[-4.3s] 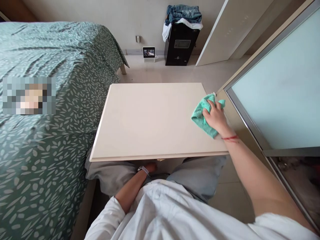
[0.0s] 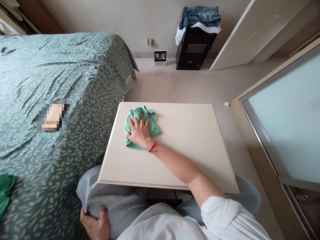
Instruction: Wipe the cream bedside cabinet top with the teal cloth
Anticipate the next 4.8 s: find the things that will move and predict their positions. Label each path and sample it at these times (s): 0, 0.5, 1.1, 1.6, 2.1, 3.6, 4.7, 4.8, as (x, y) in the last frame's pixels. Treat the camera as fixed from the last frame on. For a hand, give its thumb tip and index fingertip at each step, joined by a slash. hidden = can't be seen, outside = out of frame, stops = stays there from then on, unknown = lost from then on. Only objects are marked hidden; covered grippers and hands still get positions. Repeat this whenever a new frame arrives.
teal cleaning cloth: (142, 127) (161, 125) (194, 128) (124, 129) (170, 126) (142, 139) (146, 145) (133, 147)
left hand: (104, 205)/(80, 209) (111, 203)/(88, 206) (110, 200)/(90, 201) (110, 200)/(91, 202) (110, 199)/(90, 200) (110, 199)/(90, 198) stops
right hand: (127, 132)/(129, 119) (148, 127)/(150, 115) (178, 124)/(184, 117) (110, 136)/(111, 125) (158, 126)/(159, 116) (129, 146)/(127, 133) (132, 148)/(135, 134) (118, 153)/(121, 137)

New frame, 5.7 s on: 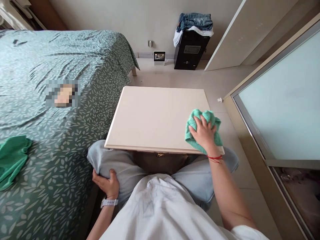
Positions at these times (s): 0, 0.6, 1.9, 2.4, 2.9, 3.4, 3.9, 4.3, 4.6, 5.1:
teal cleaning cloth: (202, 129) (163, 134) (212, 142) (203, 106) (159, 96) (127, 109) (165, 102) (202, 109) (183, 111) (126, 119)
right hand: (190, 126)/(192, 118) (149, 136)/(152, 125) (201, 142)/(204, 133) (196, 101)/(199, 97) (147, 96)/(150, 90) (116, 115)/(113, 108) (156, 104)/(154, 97) (192, 104)/(195, 100) (172, 107)/(176, 102) (114, 125)/(113, 115)

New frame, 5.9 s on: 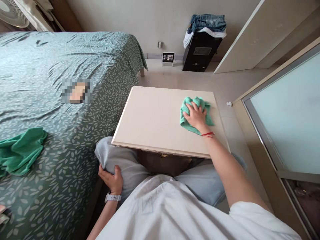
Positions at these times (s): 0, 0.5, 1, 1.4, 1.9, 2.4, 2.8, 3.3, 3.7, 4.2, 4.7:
teal cleaning cloth: (195, 114) (203, 124) (140, 122) (143, 126) (218, 136) (168, 133) (123, 130) (182, 138) (224, 147) (218, 112) (183, 96)
right hand: (184, 112)/(185, 105) (190, 116)/(196, 112) (129, 123)/(132, 112) (130, 131)/(130, 119) (207, 128)/(212, 122) (154, 133)/(158, 122) (106, 140)/(109, 128) (168, 148)/(168, 132) (213, 148)/(214, 135) (209, 107)/(214, 99) (173, 93)/(175, 89)

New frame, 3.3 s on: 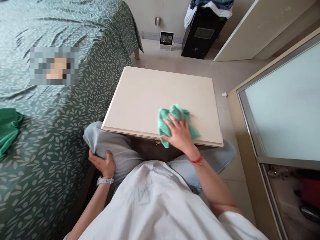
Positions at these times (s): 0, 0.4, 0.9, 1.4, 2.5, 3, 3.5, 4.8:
teal cleaning cloth: (177, 125) (216, 134) (213, 100) (181, 81) (143, 88) (208, 97) (171, 94) (198, 100)
right hand: (162, 134)/(162, 119) (205, 135)/(208, 123) (206, 94)/(211, 86) (170, 77)/(172, 72) (132, 93)/(129, 84) (198, 91)/(202, 88) (158, 90)/(164, 84) (186, 97)/(189, 90)

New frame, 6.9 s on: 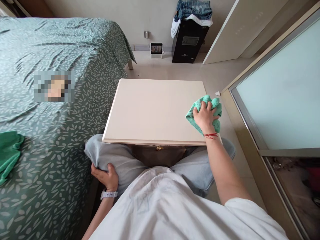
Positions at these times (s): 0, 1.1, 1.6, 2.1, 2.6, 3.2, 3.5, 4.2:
teal cleaning cloth: (205, 115) (121, 129) (192, 129) (208, 128) (200, 93) (138, 92) (128, 101) (203, 107)
right hand: (195, 108)/(198, 104) (111, 139)/(106, 128) (180, 128)/(180, 119) (196, 126)/(199, 115) (192, 90)/(194, 85) (129, 95)/(130, 87) (121, 108)/(116, 100) (192, 102)/(196, 95)

